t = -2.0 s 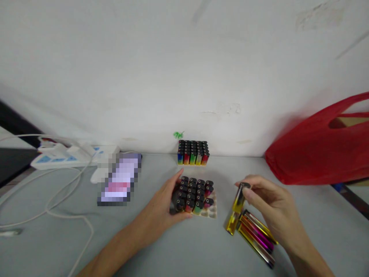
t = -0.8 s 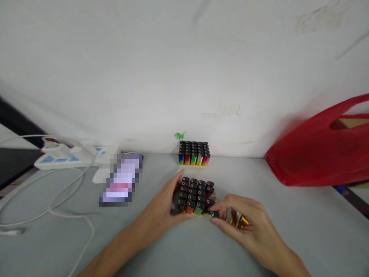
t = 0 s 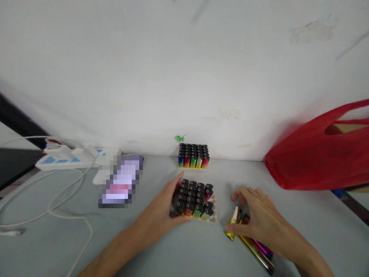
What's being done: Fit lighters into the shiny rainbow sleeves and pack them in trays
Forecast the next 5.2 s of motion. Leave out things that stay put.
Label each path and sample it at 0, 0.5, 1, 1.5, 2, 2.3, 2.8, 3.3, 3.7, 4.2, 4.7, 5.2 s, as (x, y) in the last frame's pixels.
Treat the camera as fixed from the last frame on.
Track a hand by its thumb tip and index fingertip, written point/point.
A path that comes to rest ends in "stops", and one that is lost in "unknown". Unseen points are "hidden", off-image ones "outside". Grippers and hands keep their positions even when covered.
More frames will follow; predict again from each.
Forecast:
gold and silver sleeved lighter: (234, 222) (226, 202) (227, 194) (229, 183) (248, 190) (250, 191) (246, 190) (261, 190) (240, 200) stops
right hand: (228, 228)/(234, 206) (224, 203)/(229, 188) (231, 199)/(223, 195) (234, 185)/(228, 187) (244, 192)/(237, 187) (253, 177)/(237, 182) (254, 177)/(242, 191) (271, 180)/(261, 202) (238, 186)/(244, 213) (235, 184)/(241, 217) (238, 184)/(242, 213) (233, 191)/(240, 216)

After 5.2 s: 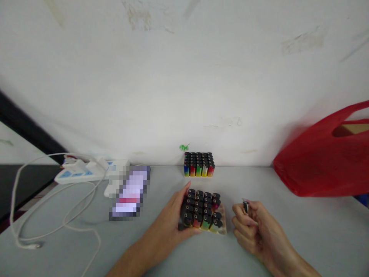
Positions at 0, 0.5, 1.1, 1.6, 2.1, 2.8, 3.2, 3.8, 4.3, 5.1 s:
gold and silver sleeved lighter: (246, 210) (242, 209) (244, 209) (243, 211) (237, 209) (225, 209) (219, 212) (215, 210) stops
gold sleeved lighter: hidden hidden hidden hidden hidden hidden hidden hidden (277, 246) (246, 212)
right hand: (241, 199)/(251, 226) (240, 193)/(237, 218) (238, 196)/(247, 225) (237, 199)/(244, 225) (238, 199)/(232, 206) (230, 210)/(228, 205) (226, 215)/(219, 210) (231, 220)/(213, 208) (261, 234)/(267, 232) (244, 194)/(243, 224)

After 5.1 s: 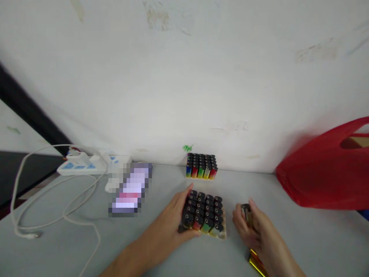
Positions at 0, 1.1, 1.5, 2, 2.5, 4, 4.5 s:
gold sleeved lighter: (248, 218) (247, 219) (249, 219) (253, 219) (250, 217) (225, 228) (227, 230)
right hand: (247, 199)/(245, 230) (241, 198)/(242, 229) (242, 202)/(249, 233) (243, 203)/(253, 231) (246, 198)/(248, 230) (223, 223)/(224, 229) (227, 230)/(227, 234)

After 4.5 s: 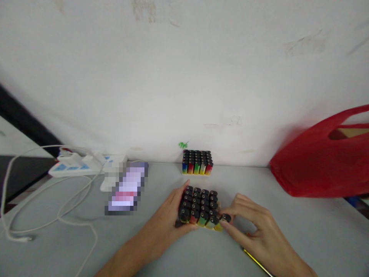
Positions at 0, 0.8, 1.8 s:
magenta and gold sleeved lighter: hidden (265, 252) (241, 195)
right hand: (222, 223)/(222, 226) (260, 259)/(259, 243) (245, 186)/(247, 200)

